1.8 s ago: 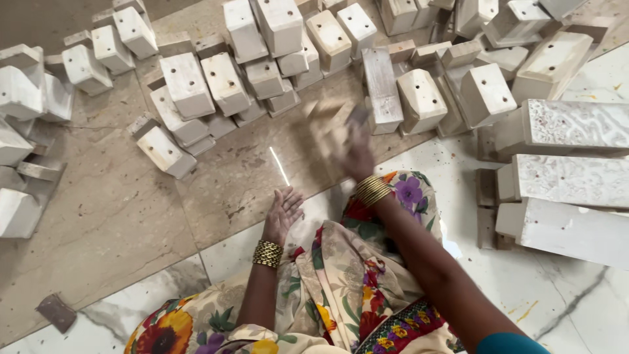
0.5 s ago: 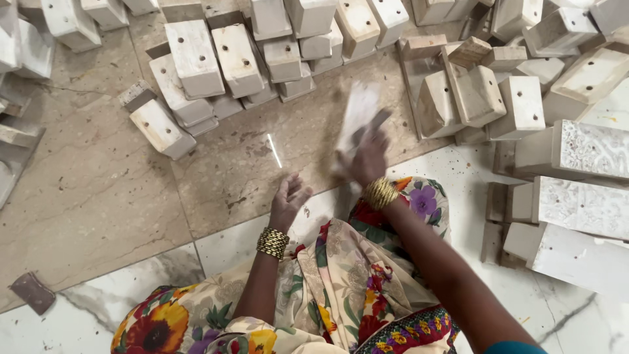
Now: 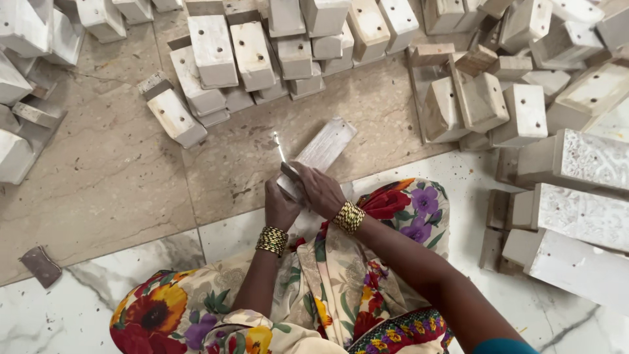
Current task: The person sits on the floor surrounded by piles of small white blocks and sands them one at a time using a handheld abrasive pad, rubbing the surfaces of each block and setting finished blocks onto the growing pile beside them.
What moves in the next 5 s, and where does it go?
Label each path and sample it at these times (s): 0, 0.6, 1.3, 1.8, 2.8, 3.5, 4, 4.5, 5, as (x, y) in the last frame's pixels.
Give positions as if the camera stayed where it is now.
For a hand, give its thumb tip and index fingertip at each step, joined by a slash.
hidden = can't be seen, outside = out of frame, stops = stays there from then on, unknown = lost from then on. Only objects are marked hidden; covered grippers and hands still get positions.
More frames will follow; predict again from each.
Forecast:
dark abrasive sanding pad: (291, 172) (328, 152) (317, 174) (335, 144) (321, 159) (322, 166) (313, 164) (292, 175) (296, 178)
white wooden block bracket: (320, 153) (307, 155) (296, 155) (291, 156) (262, 178) (271, 182) (272, 181) (274, 182) (284, 179)
left hand: (310, 198)/(280, 178) (308, 199)/(276, 175) (293, 189)/(273, 174) (289, 190)/(270, 175) (271, 196)/(252, 170) (272, 192)/(254, 174) (256, 199)/(253, 182) (267, 187)/(259, 169) (250, 173)/(260, 158)
right hand: (296, 181)/(297, 166) (333, 156)/(334, 152) (321, 181)/(318, 179) (339, 144)/(336, 144) (327, 156)/(325, 153) (326, 170)/(325, 169) (320, 163)/(318, 156) (291, 171)/(296, 169) (301, 179)/(307, 181)

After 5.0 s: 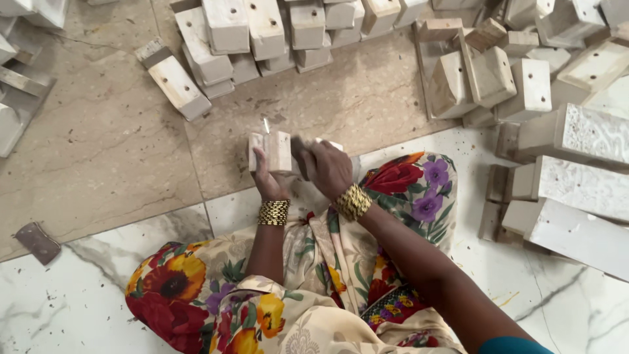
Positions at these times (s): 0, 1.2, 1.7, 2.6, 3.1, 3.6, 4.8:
dark abrasive sanding pad: (300, 154) (292, 184) (281, 192) (330, 134) (304, 119) (338, 87) (417, 71)
white wooden block bracket: (288, 155) (297, 154) (285, 159) (272, 157) (277, 133) (302, 133) (393, 82)
left hand: (253, 149)/(261, 134) (241, 146)/(260, 129) (227, 151)/(240, 134) (214, 151)/(218, 142) (219, 149)/(236, 144) (242, 146)/(252, 142) (284, 152)/(281, 145)
right hand: (305, 156)/(311, 158) (293, 184)/(291, 168) (285, 188)/(283, 184) (325, 140)/(323, 130) (304, 144)/(306, 137) (319, 135)/(330, 94) (400, 96)/(410, 81)

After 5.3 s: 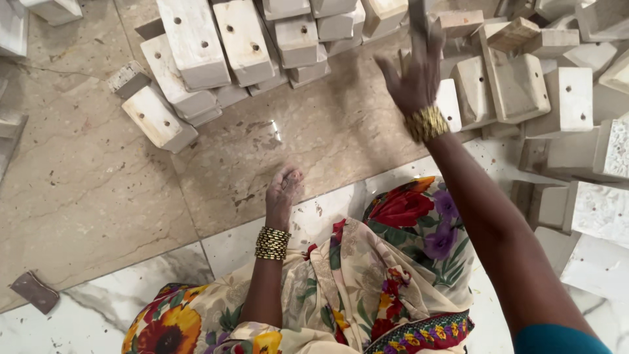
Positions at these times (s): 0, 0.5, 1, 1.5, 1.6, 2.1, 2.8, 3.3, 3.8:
dark abrasive sanding pad: (419, 22) outside (349, 135) (301, 153) (311, 145) (294, 140) (294, 147) (337, 123) (344, 128)
white wooden block bracket: (334, 7) (348, 0) (320, 147) (293, 161) (293, 157) (304, 161) (296, 161) (304, 174) (299, 176)
left hand: (295, 175)/(294, 166) (294, 165)/(291, 154) (311, 159)/(315, 154) (292, 161)/(265, 146) (307, 173)/(267, 151) (311, 184)/(278, 156) (303, 184)/(271, 157) (300, 200)/(275, 170) (296, 201)/(268, 176)
right hand: (378, 57)/(410, 22) outside (319, 175)/(344, 144) (311, 173)/(302, 157) (324, 153)/(314, 136) (312, 150)/(306, 140) (302, 154)/(295, 149) (346, 124)/(345, 120) (339, 143)/(350, 134)

